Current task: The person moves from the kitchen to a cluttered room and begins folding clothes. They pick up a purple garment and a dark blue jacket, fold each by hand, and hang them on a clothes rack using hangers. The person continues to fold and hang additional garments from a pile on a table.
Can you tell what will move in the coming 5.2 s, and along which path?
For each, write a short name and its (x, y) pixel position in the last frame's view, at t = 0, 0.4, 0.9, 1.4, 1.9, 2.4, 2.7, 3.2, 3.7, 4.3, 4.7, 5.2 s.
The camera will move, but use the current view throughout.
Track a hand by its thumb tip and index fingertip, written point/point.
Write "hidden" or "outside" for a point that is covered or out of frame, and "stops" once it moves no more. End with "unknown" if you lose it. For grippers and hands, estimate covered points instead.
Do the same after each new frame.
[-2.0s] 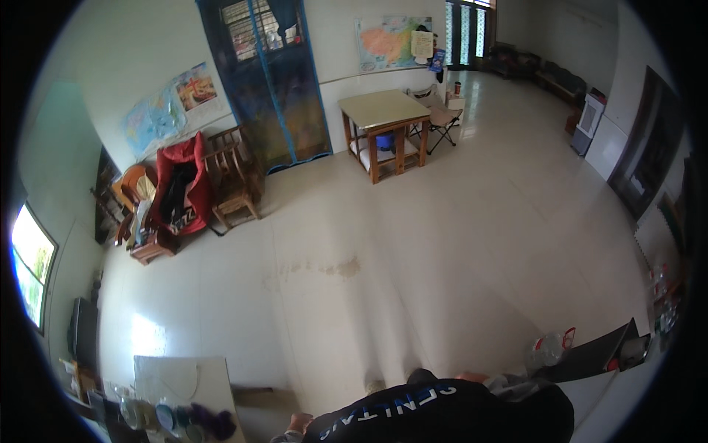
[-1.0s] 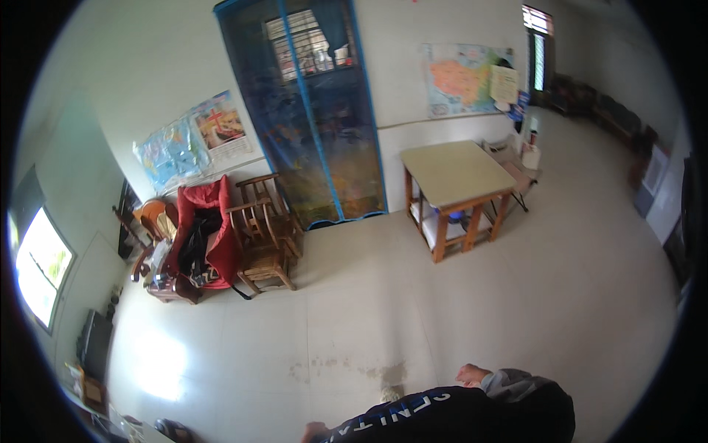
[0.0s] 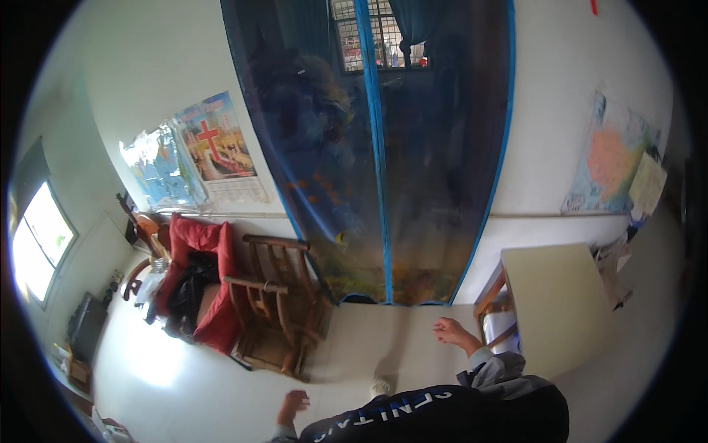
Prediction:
blue mesh door curtain panel: (321, 166) (310, 139) (245, 156) hidden hidden hidden hidden hidden hidden hidden hidden hidden
blue mesh door curtain panel: (440, 166) (460, 143) (539, 153) hidden hidden hidden hidden hidden hidden hidden hidden hidden
left hand: (303, 394)/(305, 393) (379, 229)/(380, 222) (347, 160)/(339, 150) (368, 143)/(365, 142) (372, 163)/(367, 164) (399, 125)/(397, 125) (411, 118)/(410, 119) (409, 113)/(408, 116) (408, 103)/(405, 103) (408, 106)/(402, 106) (403, 106)/(400, 110) (414, 93)/(411, 95)
right hand: (433, 332)/(433, 328) (399, 224)/(399, 213) (442, 135)/(447, 132) (443, 109)/(448, 105) (430, 108)/(431, 106) (432, 100)/(433, 98) (436, 98)/(437, 97) (424, 92)/(423, 92) (419, 91)/(418, 91) (405, 105)/(402, 106) (407, 108)/(402, 108) (410, 97)/(408, 101)

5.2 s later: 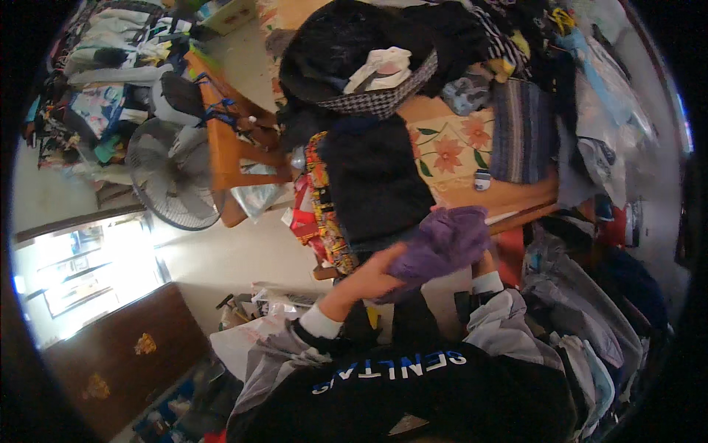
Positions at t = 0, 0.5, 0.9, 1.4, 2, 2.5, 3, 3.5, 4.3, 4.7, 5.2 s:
purple garment: (437, 246) (375, 203) (375, 203) (375, 203) (371, 207) (381, 198) (385, 195) (377, 217) (246, 344) (333, 262) (402, 210)
folded black garment: (374, 177) (374, 177) (374, 177) (374, 177) (374, 177) (374, 177) (374, 177) (350, 138) (253, 263) (292, 158) (390, 147)
blue-grey striped knit garment: (521, 131) (521, 131) (521, 131) (524, 129) (551, 152) (529, 188) (517, 187) (510, 174) (383, 202) (455, 162) (542, 196)
left hand: (405, 282)/(411, 254) (351, 202)/(330, 175) (388, 233)/(374, 195) (386, 236)/(372, 201) (347, 215)/(322, 210) (372, 208)/(347, 196) (371, 204)/(342, 199) (348, 230)/(337, 209) (240, 371)/(237, 348) (291, 309)/(288, 289) (380, 217)/(366, 213)
right hand: (439, 233)/(437, 214) (443, 220)/(447, 207) (487, 224)/(490, 221) (517, 172)/(511, 176) (566, 179)/(557, 178) (561, 192)/(554, 190) (552, 185)/(547, 182) (552, 174)/(543, 170) (413, 237)/(408, 237) (491, 175)/(476, 165) (569, 194)/(563, 184)

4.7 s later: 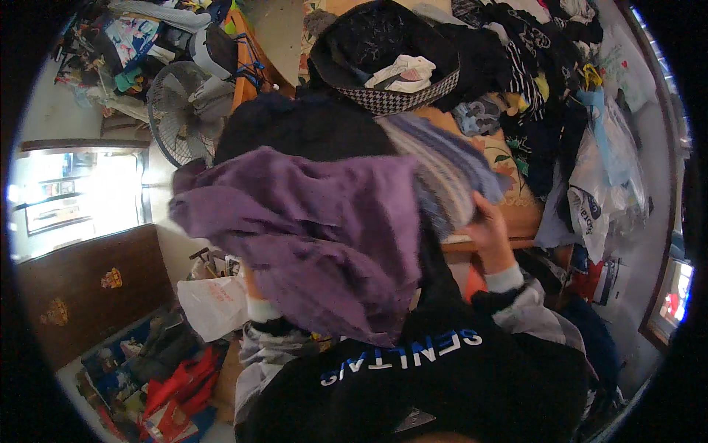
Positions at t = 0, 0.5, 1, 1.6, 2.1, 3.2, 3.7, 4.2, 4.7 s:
purple garment: (315, 233) (388, 206) (387, 209) (252, 286) (312, 255) (339, 199) stops
folded black garment: (304, 131) (393, 145) (387, 139) (224, 207) (324, 145) (362, 136) stops
blue-grey striped knit garment: (445, 172) (518, 224) (510, 199) (388, 168) hidden hidden hidden hidden hidden
white and blue plastic bags: (603, 172) (603, 172) (603, 172) (603, 172) (603, 172) (603, 172) (618, 176) (646, 186) (645, 186)
left hand: (267, 266)/(268, 248) (367, 207)/(355, 200) (364, 212)/(361, 197) (222, 309)/(223, 289) (271, 251)/(270, 235) (340, 217)/(330, 191) (403, 228)/(398, 201) (449, 200)/(447, 173) (448, 225)/(442, 211)
right hand: (475, 193)/(464, 181) (544, 231)/(541, 221) (545, 220)/(538, 210) (425, 202)/(418, 186) (402, 239)/(399, 240) (529, 241)/(555, 236) (610, 180)/(623, 162) (667, 220)/(668, 220) (640, 219)/(650, 208)

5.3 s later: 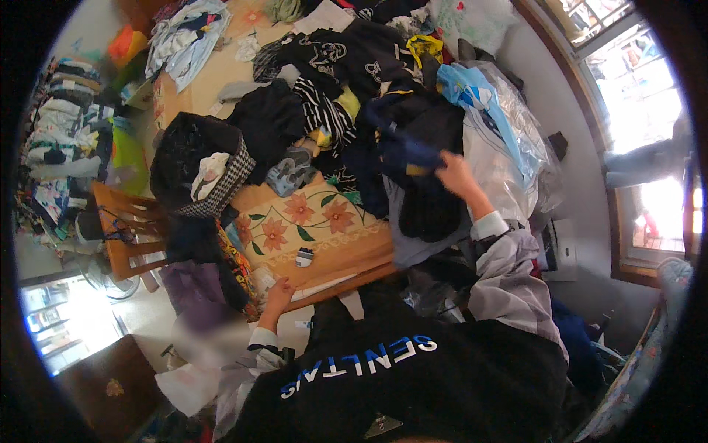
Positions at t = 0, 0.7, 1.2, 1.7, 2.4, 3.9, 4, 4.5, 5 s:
navy jacket with yellow trim: (409, 144) (239, 138) (174, 212) (172, 254) (311, 244) (261, 270) (266, 293) (335, 281) (318, 272)
left hand: (292, 289)/(286, 277) (244, 292)/(143, 226) (63, 287)/(54, 272) (73, 373)/(63, 362) (283, 358)/(295, 354) (206, 277)/(218, 277) (260, 296)/(258, 274) (400, 374)/(398, 328) (254, 310)/(260, 294)
right hand: (438, 171)/(439, 157) (218, 241)/(171, 225) (220, 264)/(203, 205) (247, 246)/(240, 232) (370, 196)/(360, 193) (273, 331)/(262, 321) (258, 311)/(250, 302) (319, 310)/(307, 298) (302, 323)/(288, 306)

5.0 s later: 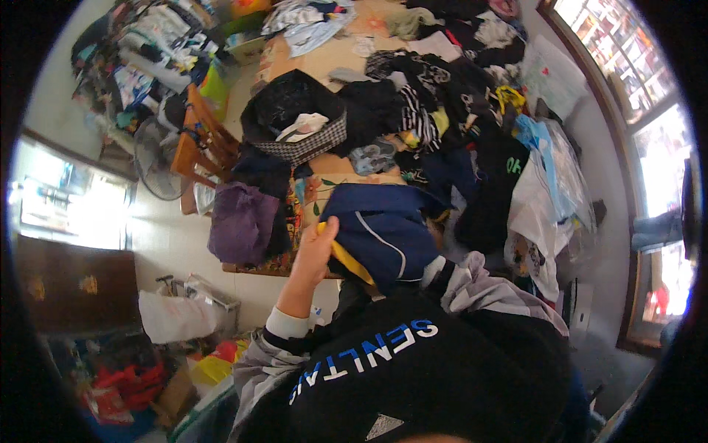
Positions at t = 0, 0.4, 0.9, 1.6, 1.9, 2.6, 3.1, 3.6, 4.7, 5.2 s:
navy jacket with yellow trim: (382, 233) (352, 231) (309, 226) (324, 249) (340, 218) (400, 220) (446, 247) (402, 253) (253, 355) (252, 375)
left hand: (333, 218)/(339, 212) (271, 218)/(287, 209) (248, 228)/(251, 225) (301, 273)/(287, 232) (315, 205)/(314, 204) (386, 246)/(394, 209) (449, 294)/(482, 265) (403, 243)/(404, 224) (242, 351)/(228, 350) (247, 377)/(242, 370)
right hand: (371, 247)/(362, 232) (357, 243)/(347, 224) (457, 242)/(461, 239) (327, 217)/(308, 198) (376, 160)/(372, 139) (385, 236)/(380, 213) (424, 272)/(410, 236) (409, 260)/(399, 243) (229, 339)/(223, 340) (223, 359)/(222, 368)

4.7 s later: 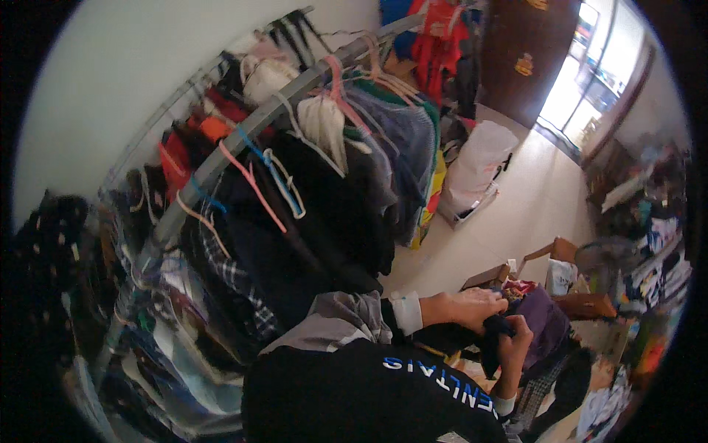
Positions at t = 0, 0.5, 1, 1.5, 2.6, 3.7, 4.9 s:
navy jacket with yellow trim: (476, 334) (457, 310) (395, 349) (354, 369) (355, 384) (366, 368) (384, 364)
pink clothes hanger: (252, 183) (252, 183) (252, 183) (252, 183) (253, 164) (270, 171) (315, 156)
dark navy top on blue hanger: (271, 266) (271, 266) (271, 266) (318, 247) (310, 284) stops
left hand: (486, 328)/(495, 313) (462, 309)/(464, 298) (410, 363)/(402, 374) (370, 373)/(367, 388) (329, 385)/(330, 389) (357, 368)/(359, 377) (362, 357)/(366, 363)
right hand: (504, 328)/(507, 321) (491, 297)/(483, 285) (351, 301)/(341, 277) (356, 227)/(340, 196) (268, 217)/(258, 202) (332, 238)/(328, 218) (345, 191)/(338, 190)

